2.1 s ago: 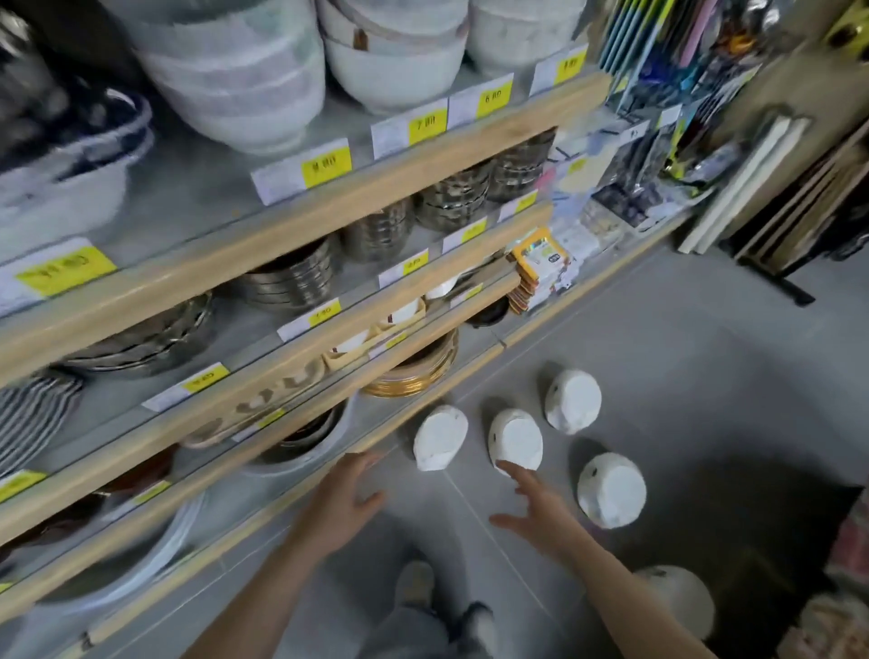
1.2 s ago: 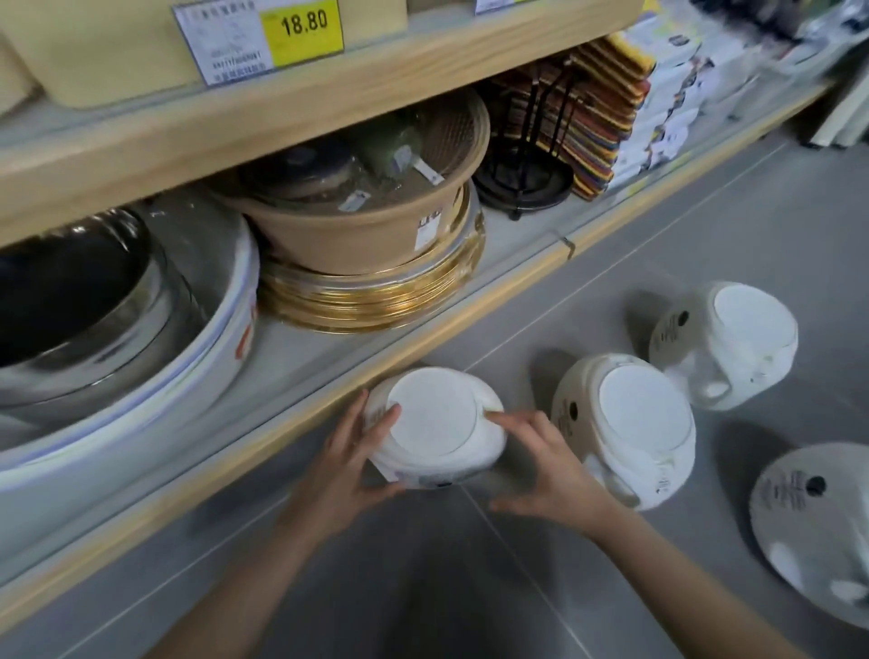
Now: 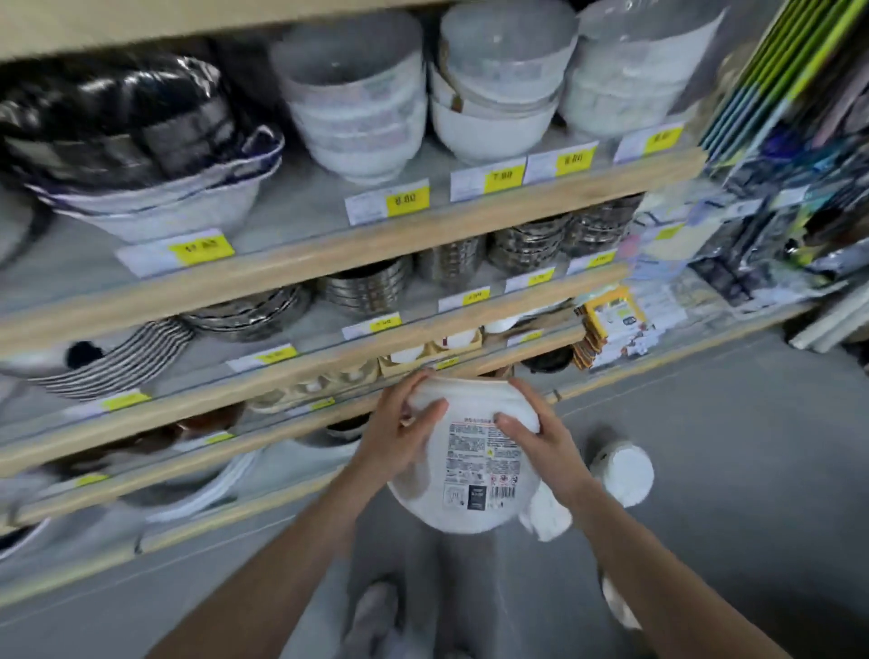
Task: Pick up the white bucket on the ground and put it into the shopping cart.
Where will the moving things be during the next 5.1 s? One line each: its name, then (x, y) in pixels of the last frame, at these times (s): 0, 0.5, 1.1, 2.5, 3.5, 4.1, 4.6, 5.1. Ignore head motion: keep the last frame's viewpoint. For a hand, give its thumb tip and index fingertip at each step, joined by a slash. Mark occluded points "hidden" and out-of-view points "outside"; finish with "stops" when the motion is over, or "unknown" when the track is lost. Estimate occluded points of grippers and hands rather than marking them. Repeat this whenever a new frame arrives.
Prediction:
white plastic detergent bucket: (464, 454) (160, 639) hidden hidden hidden hidden hidden hidden
left hand: (448, 402)/(441, 370) (45, 555)/(39, 484) unknown
right hand: (495, 418)/(503, 382) (207, 482)/(210, 408) unknown

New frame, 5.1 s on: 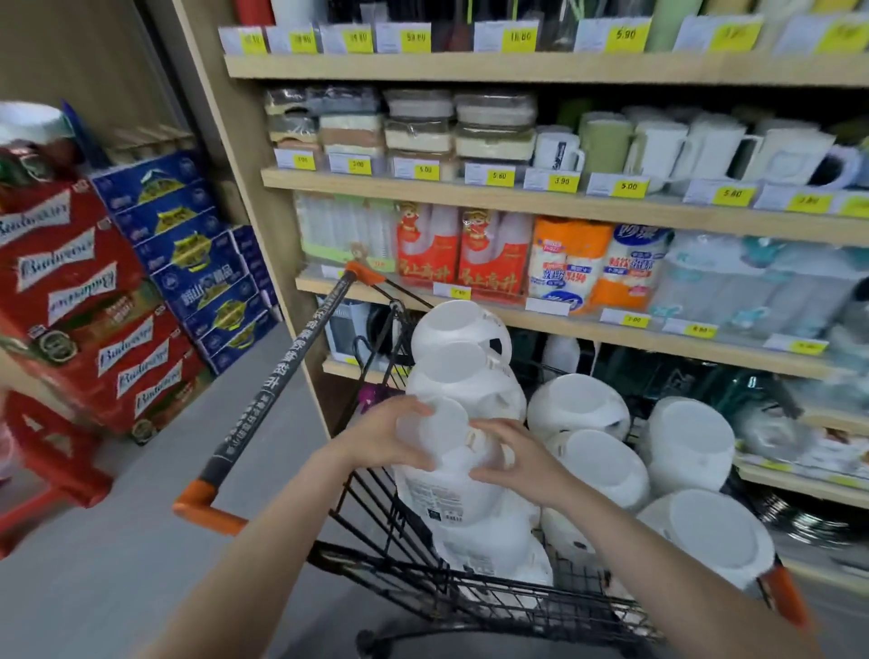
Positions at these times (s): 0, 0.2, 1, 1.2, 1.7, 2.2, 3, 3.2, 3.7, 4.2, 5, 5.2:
left hand: (438, 464)/(433, 408) (503, 412)/(500, 382) outside outside outside outside outside outside outside outside outside outside
right hand: (468, 470)/(466, 422) (557, 442)/(551, 410) outside outside outside outside unknown

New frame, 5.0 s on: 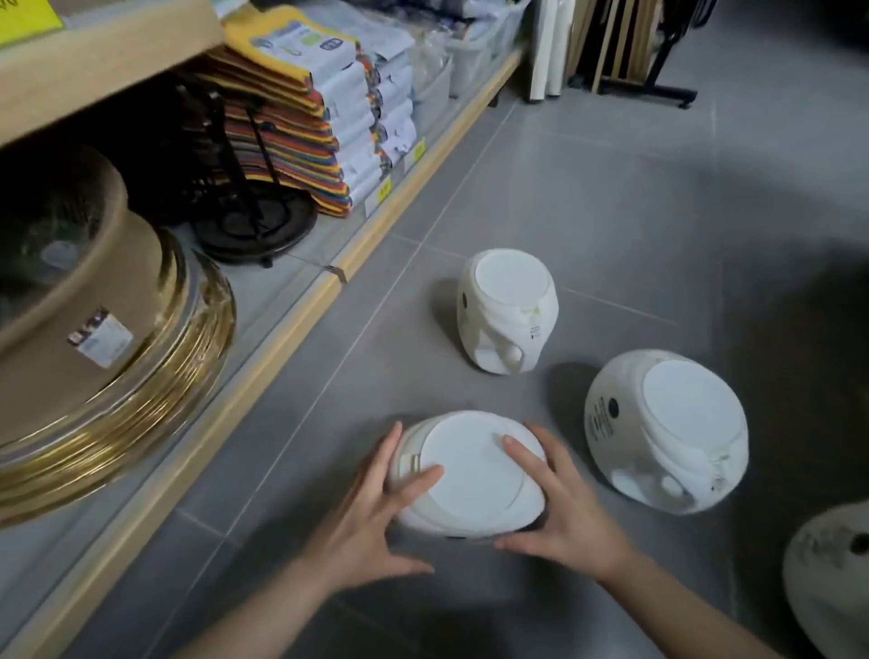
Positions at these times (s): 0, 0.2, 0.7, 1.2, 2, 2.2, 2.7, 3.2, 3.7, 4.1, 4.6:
white plastic detergent bucket: (468, 474) (464, 467) (416, 388) hidden hidden hidden hidden hidden hidden hidden hidden
left hand: (432, 566)/(438, 462) (446, 513)/(432, 414) (221, 180)/(200, 135) unknown
right hand: (490, 539)/(498, 433) (475, 499)/(488, 418) (329, 15)/(364, 13) unknown

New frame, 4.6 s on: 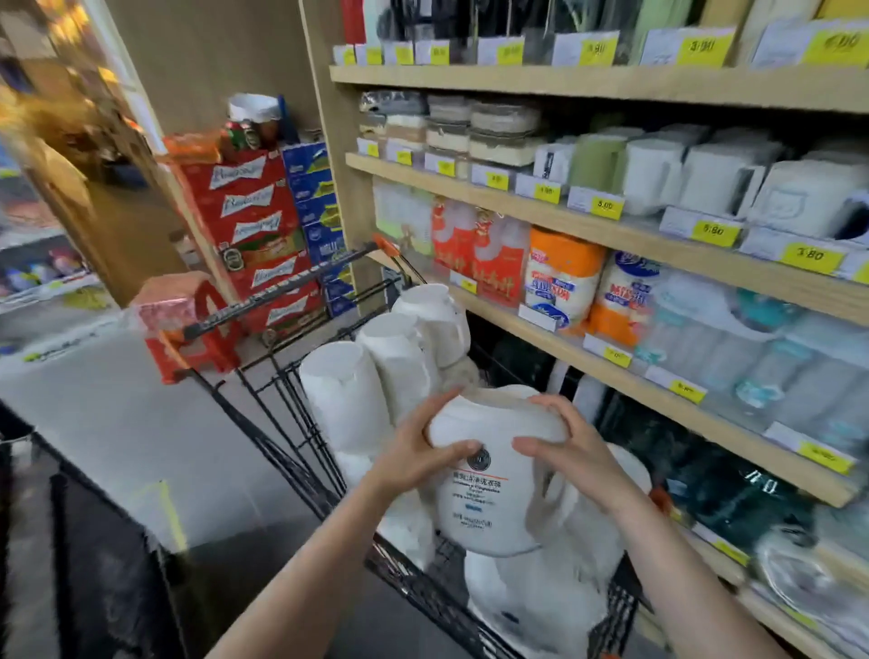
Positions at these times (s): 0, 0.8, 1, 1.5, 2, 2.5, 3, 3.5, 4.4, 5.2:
white plastic detergent bucket: (497, 472) (523, 365) (518, 367) (514, 369) (505, 367) (505, 367) hidden hidden hidden hidden
left hand: (481, 444)/(464, 392) (503, 360)/(506, 319) (499, 363)/(496, 323) (485, 369)/(493, 319) (542, 371)/(551, 350) outside unknown
right hand: (510, 442)/(523, 403) (509, 365)/(535, 328) (508, 364)/(529, 325) (501, 361)/(522, 326) (592, 426)/(608, 407) outside unknown

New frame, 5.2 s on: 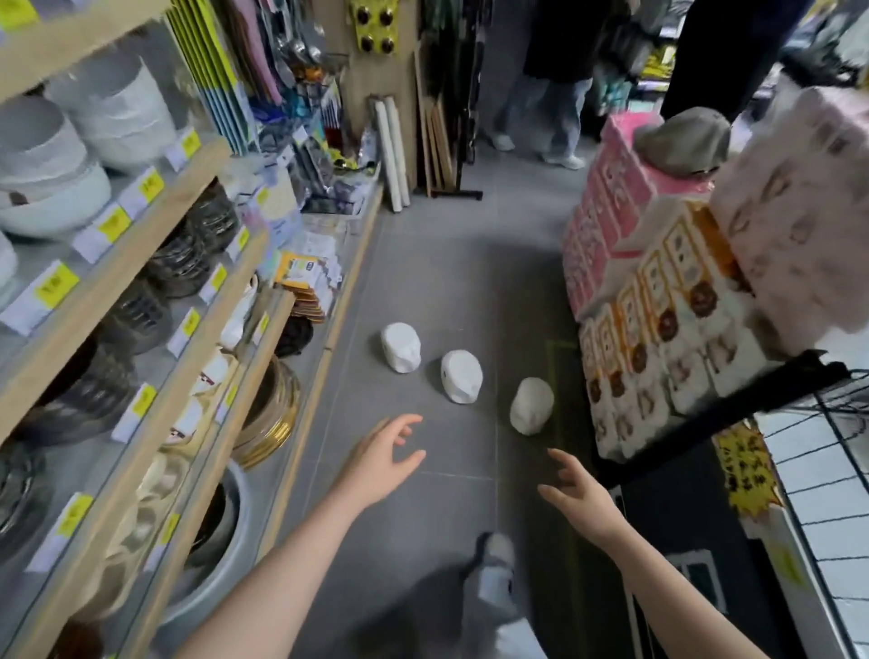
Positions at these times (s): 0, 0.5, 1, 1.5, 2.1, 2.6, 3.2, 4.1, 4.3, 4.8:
white plastic detergent bucket: (531, 405) (531, 405) (531, 406) (514, 438) (505, 432) (475, 376) (402, 425) hidden hidden hidden
left hand: (421, 452)/(420, 420) (463, 386)/(459, 369) (478, 413)/(483, 393) (496, 445)/(507, 414) (502, 427)/(502, 402) (475, 359)/(456, 335) (385, 397)/(316, 392) unknown
right hand: (538, 487)/(547, 449) (519, 404)/(535, 384) (523, 422)/(526, 394) (517, 459)/(522, 432) (507, 426)/(513, 411) (477, 356)/(479, 338) (391, 398)/(370, 366) unknown

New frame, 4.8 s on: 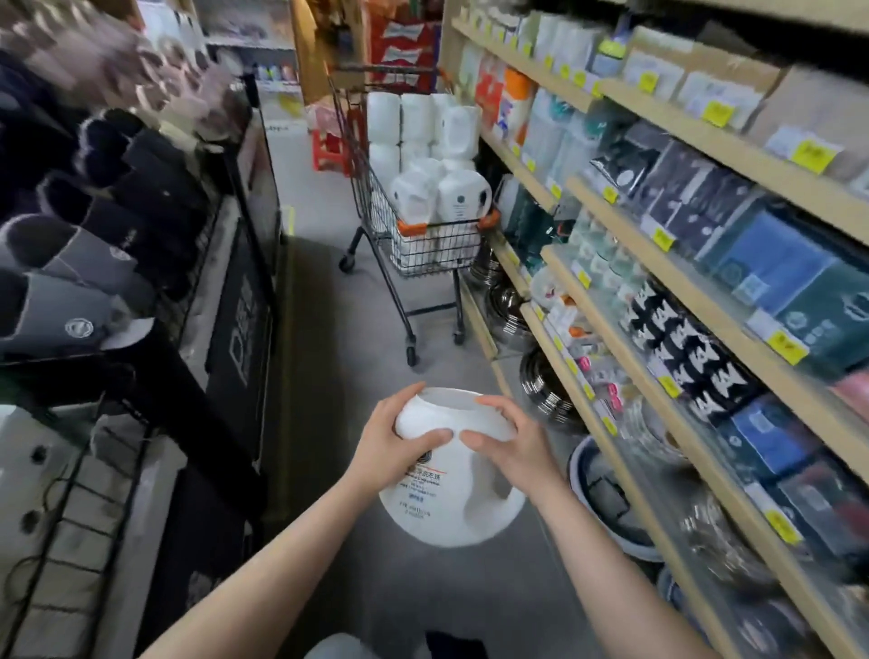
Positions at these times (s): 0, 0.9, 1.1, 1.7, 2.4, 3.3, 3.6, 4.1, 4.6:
white plastic detergent bucket: (451, 466) (394, 232) (404, 197) (429, 147) (439, 159) (438, 151) (439, 154) (439, 154) hidden
left hand: (447, 432)/(427, 383) (381, 174)/(380, 162) (398, 142)/(393, 130) (419, 97)/(421, 93) (417, 113)/(435, 104) (421, 92)/(434, 95) (445, 97)/(455, 92) (466, 156)/(476, 149) (484, 267)/(494, 266)
right hand: (463, 438)/(471, 405) (386, 174)/(398, 169) (400, 139)/(410, 138) (422, 95)/(435, 93) (417, 116)/(436, 112) (424, 109)/(439, 102) (441, 113)/(455, 111) (453, 168)/(466, 171) (465, 279)/(477, 278)

